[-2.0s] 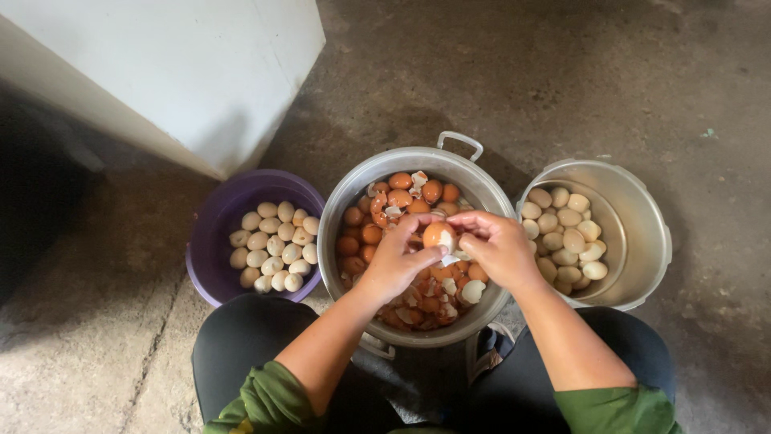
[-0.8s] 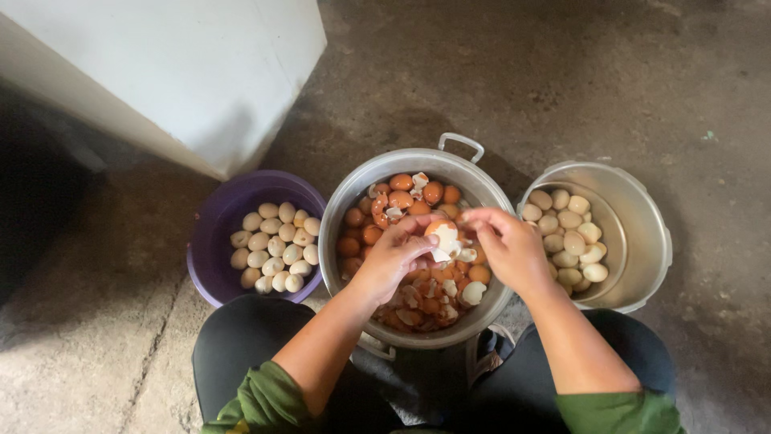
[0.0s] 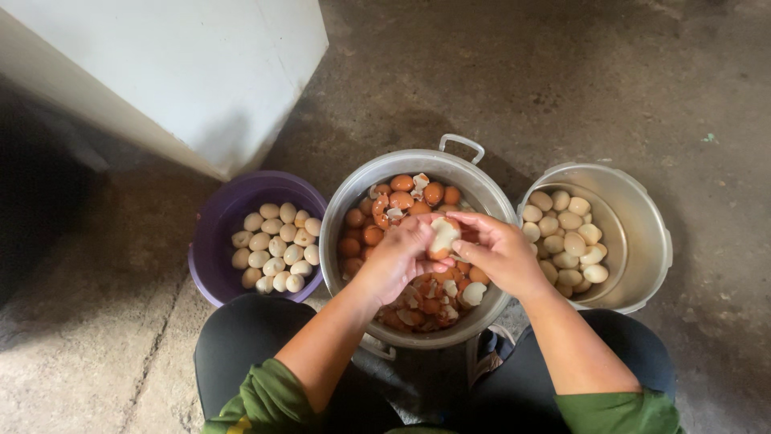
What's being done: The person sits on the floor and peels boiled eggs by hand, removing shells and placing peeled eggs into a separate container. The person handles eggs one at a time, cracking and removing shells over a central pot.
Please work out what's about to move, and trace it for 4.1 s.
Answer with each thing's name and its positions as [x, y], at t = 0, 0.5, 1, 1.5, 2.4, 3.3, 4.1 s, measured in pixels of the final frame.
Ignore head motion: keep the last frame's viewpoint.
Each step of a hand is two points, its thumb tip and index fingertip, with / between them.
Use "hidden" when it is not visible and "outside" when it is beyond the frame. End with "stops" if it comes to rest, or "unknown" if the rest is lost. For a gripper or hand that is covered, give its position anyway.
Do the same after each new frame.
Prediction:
boiled egg: [442, 236] [440, 238] [442, 232] [439, 232] [417, 225] [408, 240] [398, 252]
left hand: [432, 233]/[442, 218] [452, 259]/[440, 221] [445, 253]/[441, 215] [447, 253]/[442, 213] [420, 227]/[416, 215] [406, 216]/[416, 221] [400, 238]/[396, 222]
right hand: [458, 244]/[451, 215] [459, 246]/[449, 220] [464, 242]/[460, 224] [457, 244]/[451, 221] [487, 232]/[484, 213] [466, 214]/[459, 215] [468, 214]/[464, 213]

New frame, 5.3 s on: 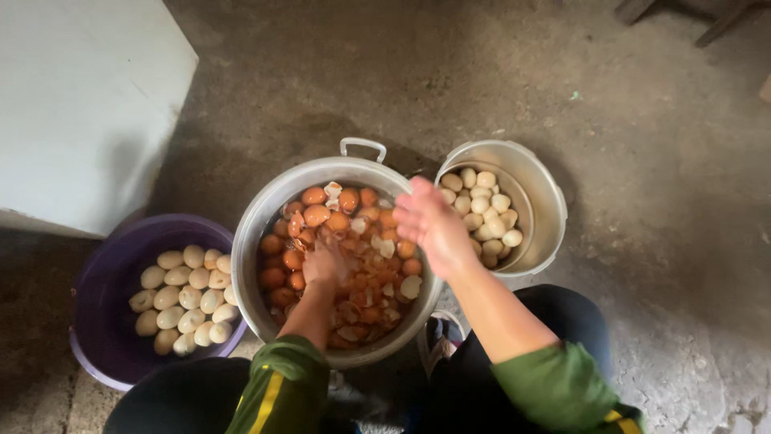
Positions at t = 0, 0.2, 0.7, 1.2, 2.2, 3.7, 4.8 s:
left hand: [340, 252]/[329, 232] [369, 266]/[348, 242] [379, 332]/[378, 328] [375, 327]/[370, 318] [358, 282]/[343, 242] [350, 288]/[336, 245] [349, 273]/[335, 235]
right hand: [421, 196]/[415, 189] [394, 242]/[384, 233] [362, 254]/[354, 250] [358, 256]/[351, 251] [356, 273]/[347, 253] [350, 280]/[352, 262] [361, 261]/[347, 234]

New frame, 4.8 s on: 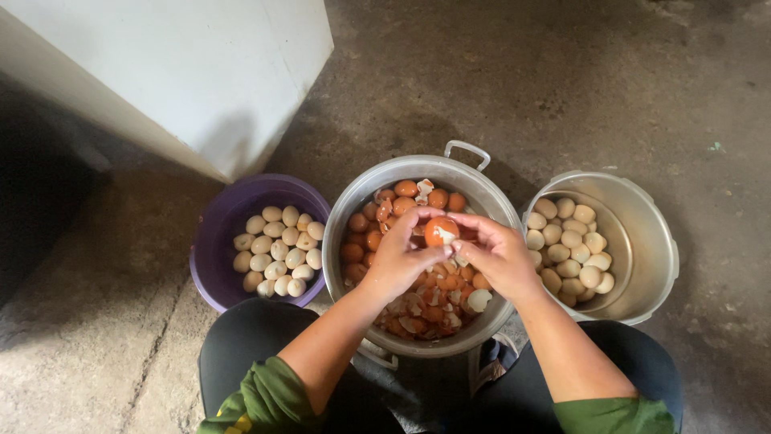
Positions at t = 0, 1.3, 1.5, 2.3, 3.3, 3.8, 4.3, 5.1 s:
boiled egg: [441, 233] [442, 242] [445, 239] [440, 231] [435, 234] [415, 223] [401, 245] [400, 243]
left hand: [451, 250]/[444, 214] [443, 250]/[439, 225] [439, 249]/[441, 220] [434, 237]/[438, 212] [436, 254]/[441, 216] [411, 216]/[421, 211] [404, 230]/[404, 230] [395, 225]/[400, 228]
right hand: [459, 245]/[451, 217] [463, 237]/[456, 223] [475, 226]/[463, 218] [459, 244]/[452, 219] [463, 252]/[454, 224] [486, 243]/[476, 216] [465, 230]/[466, 227] [460, 216]/[446, 215]

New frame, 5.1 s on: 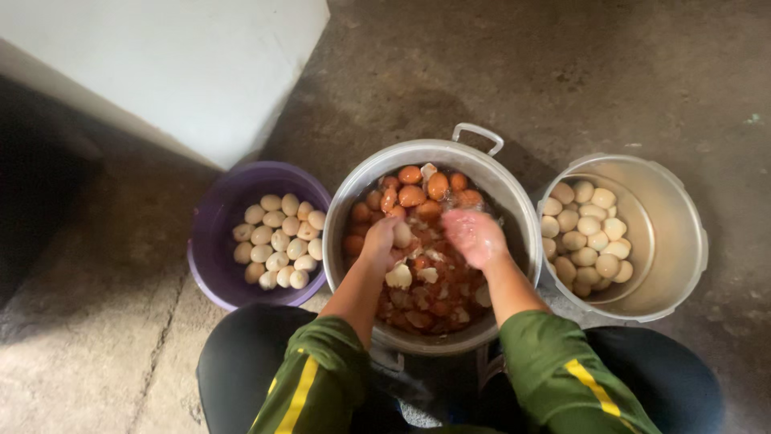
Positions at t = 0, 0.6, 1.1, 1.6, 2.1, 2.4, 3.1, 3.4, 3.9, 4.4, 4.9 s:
boiled egg: [401, 234] [438, 220] [477, 232] [608, 192] hidden hidden hidden hidden hidden hidden hidden
left hand: [396, 217]/[401, 219] [416, 210]/[419, 208] [414, 228]/[413, 217] [442, 309]/[453, 293] [408, 265]/[400, 251] [421, 258]/[416, 244] [440, 272]/[432, 249] [443, 268]/[438, 246] [438, 284]/[436, 261] [446, 253]/[451, 235] [452, 246]/[456, 212]
right hand: [465, 208]/[450, 207] [445, 194]/[428, 203] [471, 213]/[468, 216] [486, 240]/[483, 233] [466, 265]/[469, 245] [439, 306]/[435, 298] [428, 315]/[428, 314] [427, 310]/[428, 307] [440, 309]/[443, 303] [455, 292]/[463, 283] [459, 254]/[470, 231]

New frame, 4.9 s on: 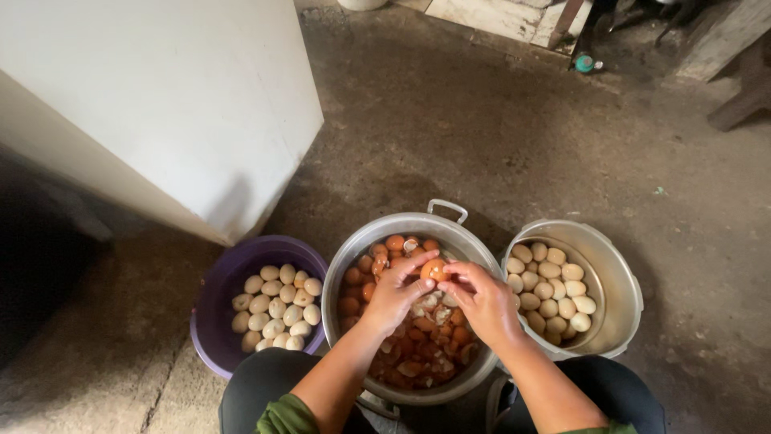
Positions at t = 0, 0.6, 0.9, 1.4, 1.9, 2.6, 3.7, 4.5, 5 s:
left hand: [435, 280]/[436, 252] [433, 278]/[435, 254] [431, 278]/[434, 255] [428, 274]/[429, 251] [440, 293]/[432, 256] [447, 294]/[433, 255] [442, 287]/[432, 257] stops
right hand: [441, 285]/[448, 265] [443, 284]/[449, 264] [441, 283]/[448, 267] [449, 276]/[452, 262] [448, 280]/[446, 264] [444, 282]/[436, 258] [446, 284]/[439, 258] [449, 285]/[443, 254] [466, 266]/[456, 257]

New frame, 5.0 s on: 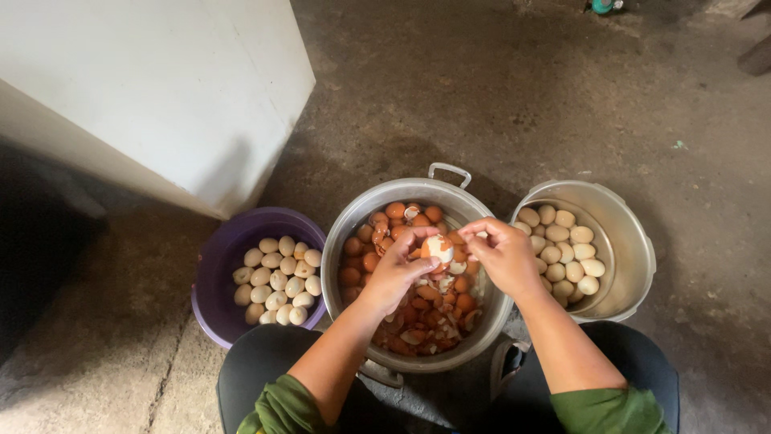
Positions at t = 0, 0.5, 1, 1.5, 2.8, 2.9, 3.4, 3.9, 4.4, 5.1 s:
right hand: [469, 239]/[458, 230] [452, 252]/[453, 238] [463, 240]/[472, 234] [449, 256]/[452, 238] [466, 241]/[460, 228] [454, 254]/[452, 231] [457, 250]/[449, 233] [449, 252]/[456, 232] [446, 257]/[444, 232] [453, 253]/[449, 233]

